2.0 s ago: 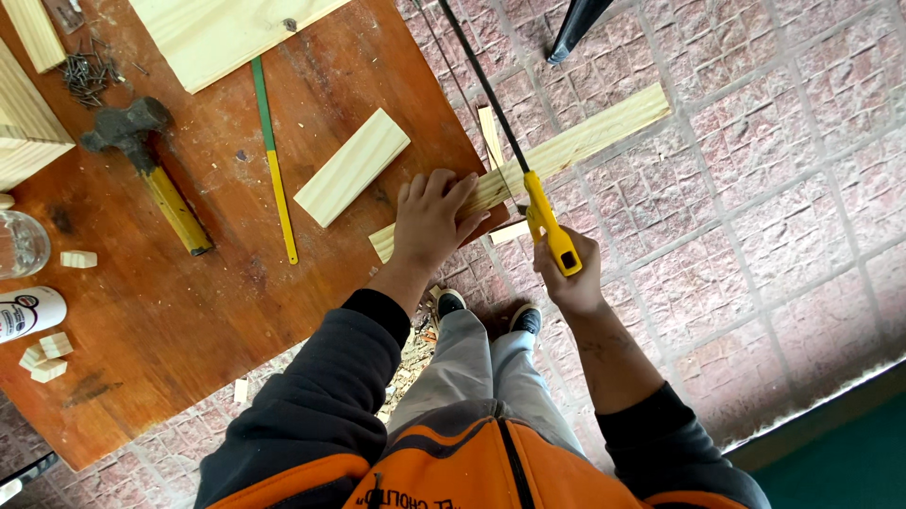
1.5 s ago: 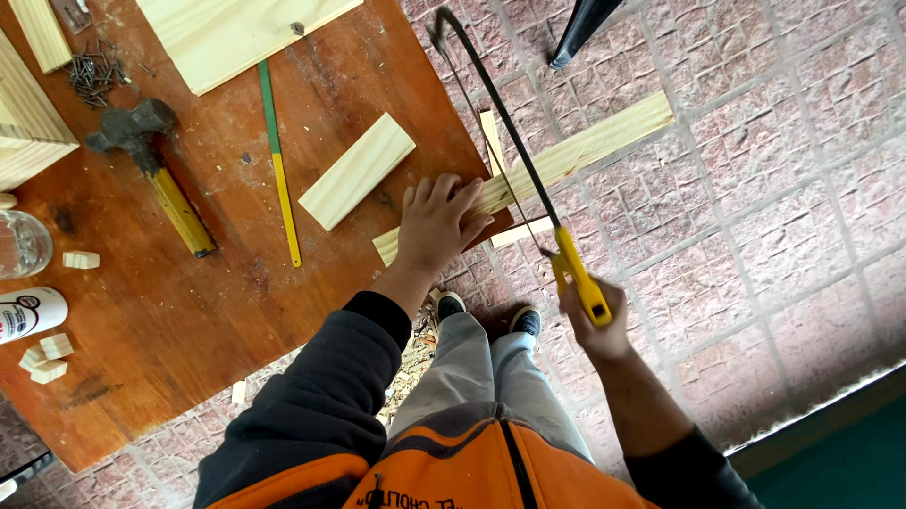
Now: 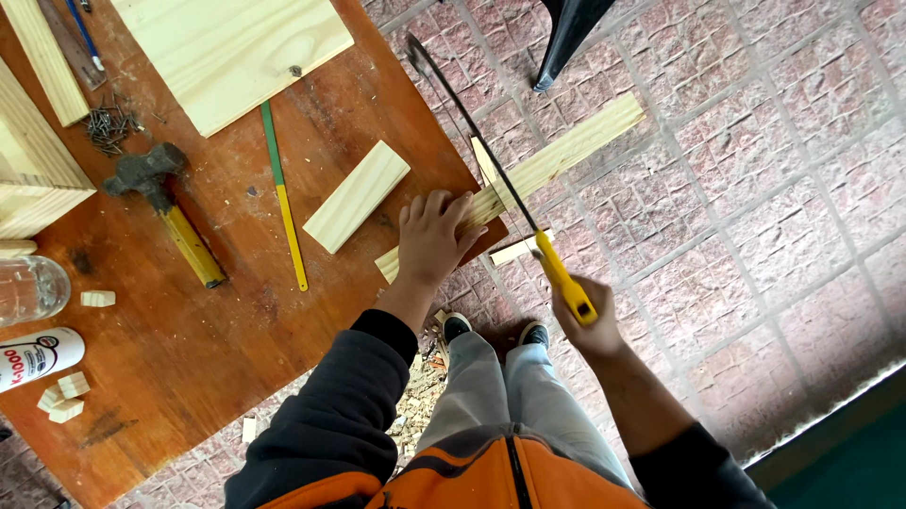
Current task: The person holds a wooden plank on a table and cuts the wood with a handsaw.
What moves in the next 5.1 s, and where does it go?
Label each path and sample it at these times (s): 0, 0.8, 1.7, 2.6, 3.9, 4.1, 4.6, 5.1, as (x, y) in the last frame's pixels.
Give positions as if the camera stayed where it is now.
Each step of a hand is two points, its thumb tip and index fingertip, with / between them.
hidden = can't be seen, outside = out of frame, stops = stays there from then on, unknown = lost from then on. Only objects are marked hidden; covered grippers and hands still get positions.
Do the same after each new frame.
hacksaw with yellow handle: (512, 192) (521, 162) (505, 171) (511, 153) (517, 177) (492, 159) (482, 99) (548, 217)
right hand: (550, 292)/(558, 313) (551, 272)/(555, 284) (559, 278)/(563, 278) (567, 266)/(570, 280) (584, 286)/(595, 299) (553, 267)/(565, 281) (529, 201)/(533, 221) (603, 312)/(614, 337)

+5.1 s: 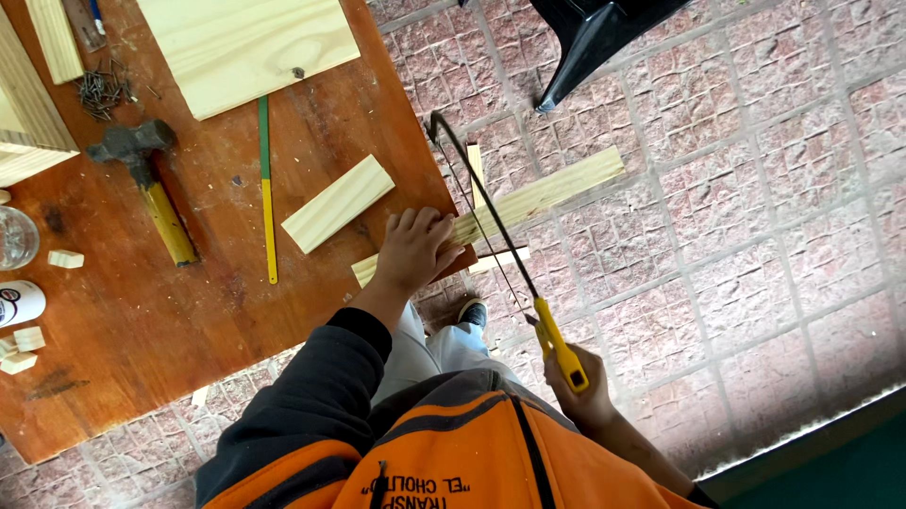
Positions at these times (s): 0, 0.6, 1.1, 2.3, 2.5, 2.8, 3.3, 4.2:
hacksaw with yellow handle: (515, 256) (503, 253) (502, 243) (503, 231) (503, 228) (499, 231) (491, 235) (501, 200)
right hand: (548, 353)/(554, 377) (539, 354)/(538, 362) (530, 345)/(529, 355) (530, 343)/(530, 358) (531, 343)/(531, 357) (526, 344)/(526, 358) (518, 347)/(518, 356) (512, 307)/(511, 323)

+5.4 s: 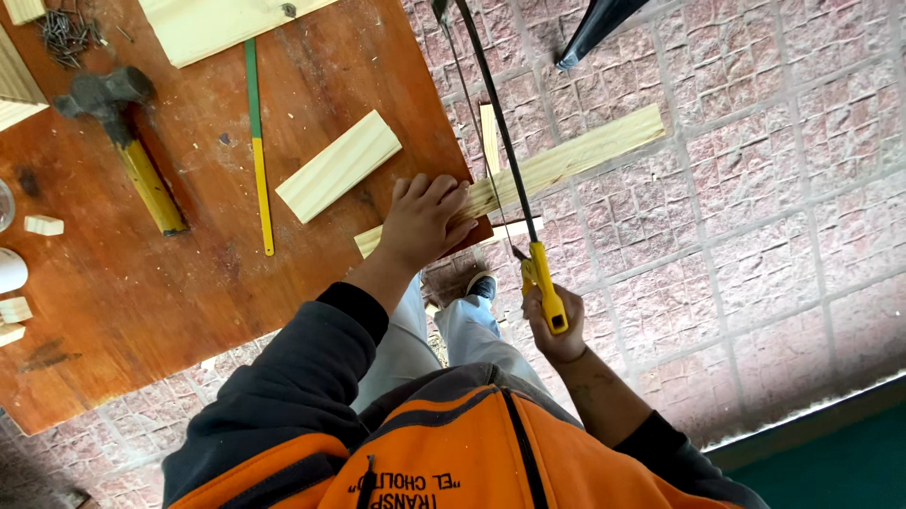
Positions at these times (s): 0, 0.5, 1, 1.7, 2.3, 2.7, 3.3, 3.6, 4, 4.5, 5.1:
hacksaw with yellow handle: (518, 185) (527, 151) (538, 259) (531, 213) (521, 173) (510, 155) (522, 198) (520, 176) (521, 196) stops
right hand: (528, 302)/(529, 315) (532, 269)/(533, 289) (563, 373)/(558, 382) (548, 336)/(547, 346) (537, 294)/(538, 312) (522, 279)/(525, 297) (539, 314)/(538, 330) (534, 292)/(542, 312) (536, 302)/(544, 321) stops

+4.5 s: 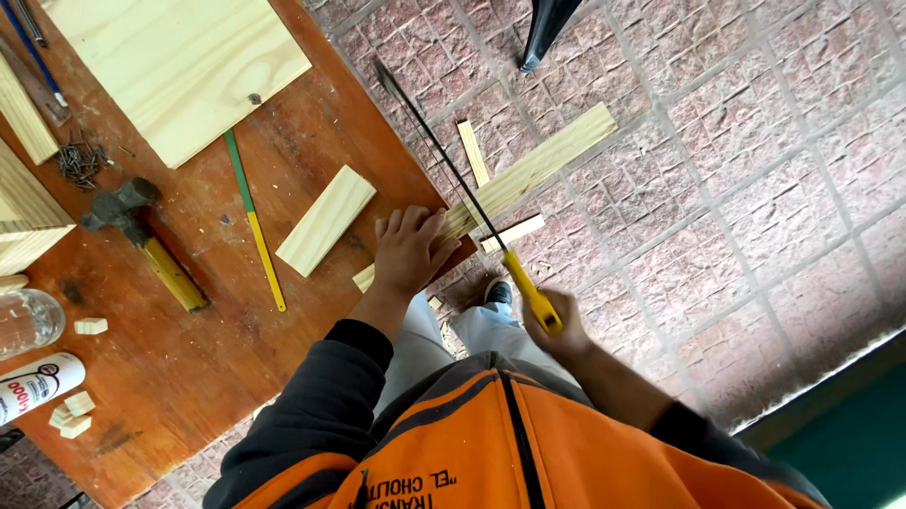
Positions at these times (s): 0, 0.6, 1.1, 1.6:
hacksaw with yellow handle: (480, 211) (480, 215) (449, 161) (482, 175)
right hand: (521, 302)/(527, 318) (520, 306)/(529, 323) (492, 258)/(494, 256) (528, 275)/(529, 272)

